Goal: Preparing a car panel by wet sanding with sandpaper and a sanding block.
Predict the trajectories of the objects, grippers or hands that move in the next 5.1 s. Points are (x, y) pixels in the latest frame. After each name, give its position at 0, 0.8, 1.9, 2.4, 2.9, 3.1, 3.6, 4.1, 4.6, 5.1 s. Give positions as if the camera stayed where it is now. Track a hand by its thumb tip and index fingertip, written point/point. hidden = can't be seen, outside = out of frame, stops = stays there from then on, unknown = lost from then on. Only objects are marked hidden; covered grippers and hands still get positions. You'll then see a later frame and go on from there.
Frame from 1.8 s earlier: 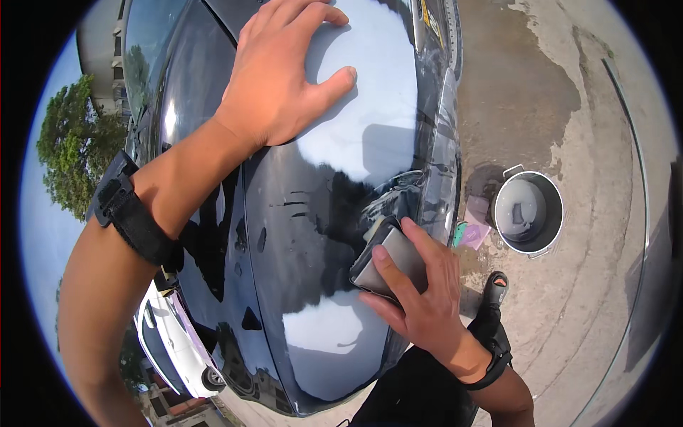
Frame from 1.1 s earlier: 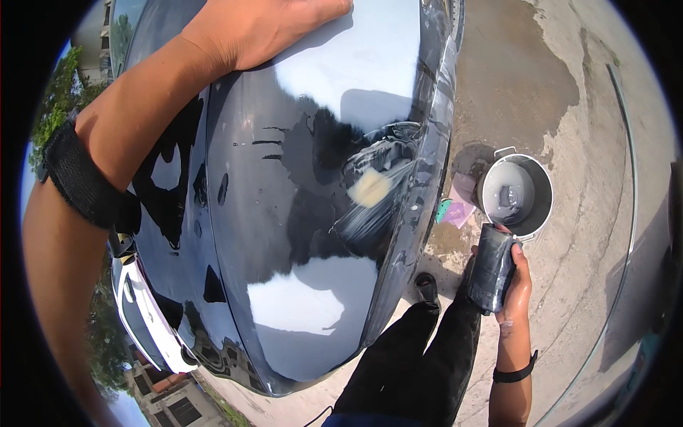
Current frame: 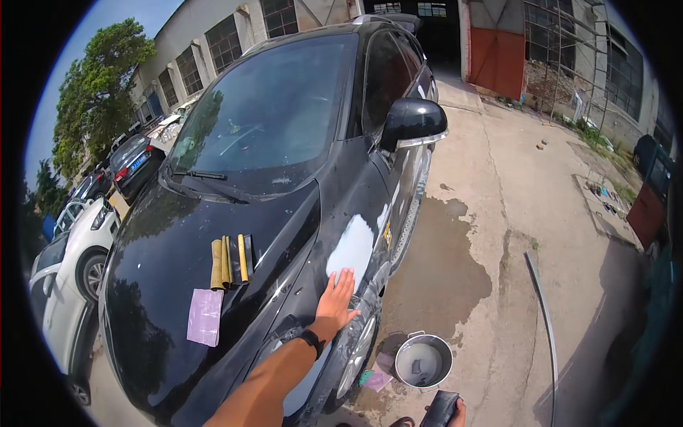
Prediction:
sanding block wrapped in dark sandpaper: (440, 410) outside hidden (405, 345) (344, 331) (339, 319) (341, 315) (340, 317) (349, 340) (342, 328)
left hand: (358, 311)/(352, 278) (338, 342)/(342, 308) unknown
right hand: (461, 398)/(442, 396) (479, 420)/(460, 418) (417, 369)/(422, 367) (400, 351)/(405, 340) (332, 344)/(343, 329) (327, 333)/(339, 317) (327, 325)/(339, 312) (327, 328)/(340, 315) (336, 348)/(348, 337) (327, 338)/(341, 325)

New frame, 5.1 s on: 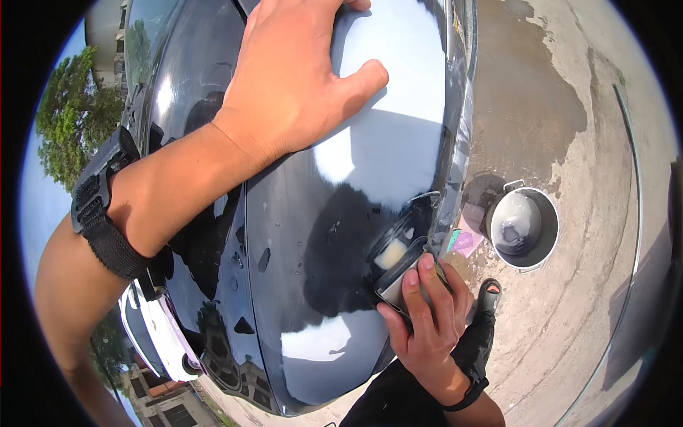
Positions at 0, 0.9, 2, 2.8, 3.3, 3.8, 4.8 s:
sanding block wrapped in dark sandpaper: (409, 280) (412, 272) (401, 271) (389, 262) (390, 257) (396, 264) (442, 267)
left hand: (363, 69)/outside (363, 69)/(360, 2) (362, 69)/(358, 9) (353, 72)/(353, 16) (357, 73)/(347, 16) (363, 70)/(351, 15) (361, 59)/(353, 8)
right hand: (379, 305)/(406, 276) (387, 307)/(400, 275) (366, 309)/(390, 268) (359, 297)/(376, 261) (359, 292)/(377, 254) (367, 295)/(384, 260) (433, 288)/(394, 257)

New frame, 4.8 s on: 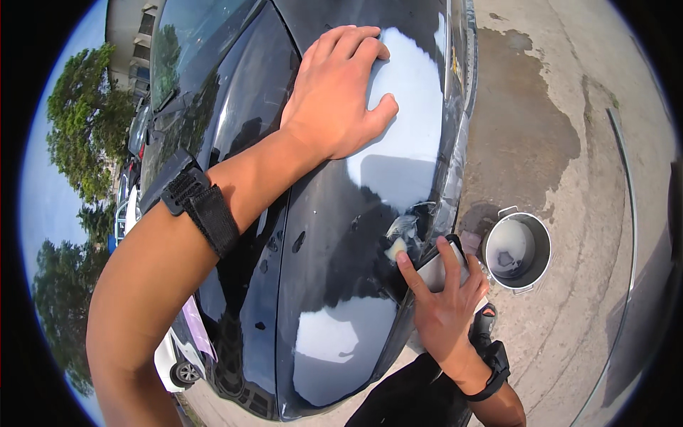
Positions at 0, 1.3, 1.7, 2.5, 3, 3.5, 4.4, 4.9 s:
sanding block wrapped in dark sandpaper: (440, 267) (499, 253) (469, 249) (416, 264) (413, 267) (414, 272) (420, 253) (418, 269)
left hand: (382, 96)/(379, 56) (292, 58)/(266, 23) (372, 101)/(354, 42) (390, 94)/(368, 40) stops
right hand: (432, 288)/(399, 256) (495, 251)/(503, 249) (461, 269)/(472, 243) (395, 268)/(418, 247) (390, 271)/(414, 248) (388, 275)/(410, 250) (395, 261)/(417, 237) (391, 276)/(413, 253)

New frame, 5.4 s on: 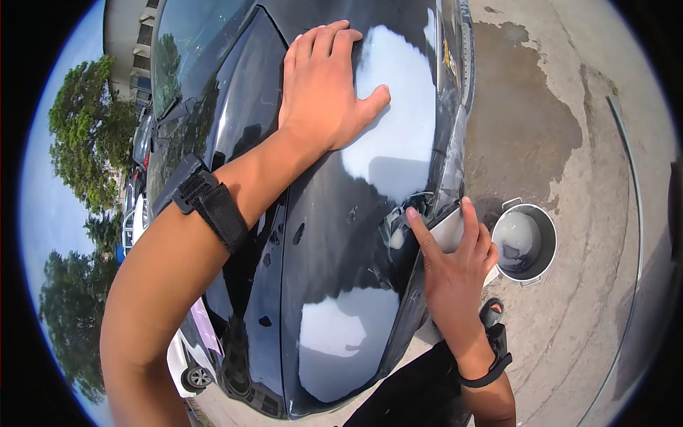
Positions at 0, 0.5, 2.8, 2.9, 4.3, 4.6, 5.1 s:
sanding block wrapped in dark sandpaper: (452, 235) (452, 249) (527, 300) (529, 299) (437, 402) (435, 396) (504, 287)
purple sandpaper sheet: (205, 327) (205, 327) (506, 327) (510, 325) (386, 389) (404, 385) (499, 289)
left hand: (377, 87)/(356, 37) (377, 87)/(355, 36) (511, 334)/(522, 308) (511, 330)/(522, 310) (420, 396)/(418, 378) (356, 311)/(337, 277) (323, 238)/(283, 176)
right hand: (438, 248)/(415, 214) (445, 267)/(413, 232) (523, 325)/(539, 282) (524, 322)/(540, 282) (428, 408)/(439, 382) (431, 403)/(439, 381) (501, 289)/(506, 276)

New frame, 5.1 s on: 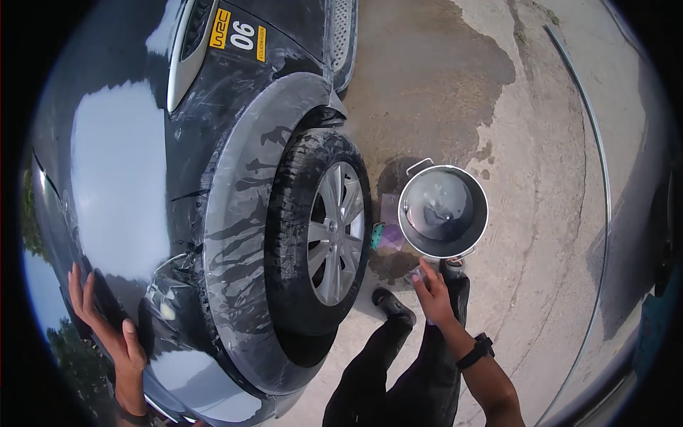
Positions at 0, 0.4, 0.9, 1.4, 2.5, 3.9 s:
sanding block wrapped in dark sandpaper: (420, 276) (404, 264) (370, 238) (193, 302) (243, 329) (202, 341)
purple sandpaper sheet: (416, 276) (399, 265) (364, 243) (195, 306) (245, 332) (204, 344)
right hand: (414, 280)/(422, 262) (444, 199)/(449, 191) (362, 249)/(376, 219) (188, 317)/(185, 287) (233, 337)/(233, 306) (195, 348)/(190, 324)

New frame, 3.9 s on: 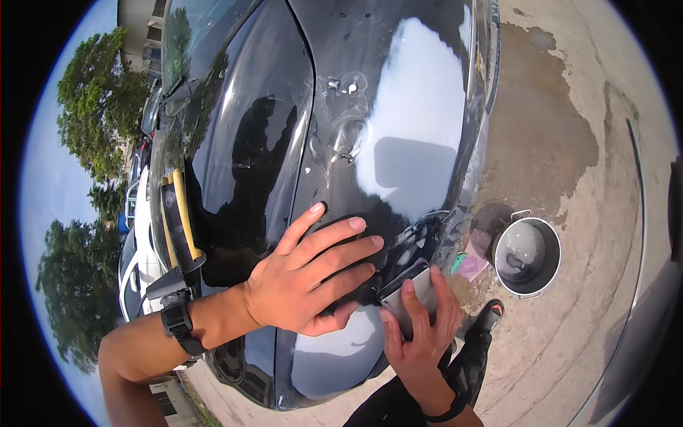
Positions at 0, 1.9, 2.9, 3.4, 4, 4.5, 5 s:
sanding block wrapped in dark sandpaper: (409, 297) hidden (421, 280) (439, 271) (533, 323) (542, 329) (542, 330)
purple sandpaper sheet: (410, 300) hidden (422, 284) (439, 275) (523, 342) (532, 348) (535, 349)
left hand: (348, 304)/(362, 273) (303, 320)/(313, 254) (358, 302)/(376, 253) (388, 297)/(387, 224) (423, 291)/(400, 222) (431, 283)/(420, 216) (400, 328)/(402, 272)
right hand: (383, 305)/(406, 277) (513, 258)/(520, 255) (399, 286)/(425, 260) (425, 278)/(449, 254) (536, 320)/(541, 308) (543, 327)/(545, 316) (544, 330)/(546, 321)

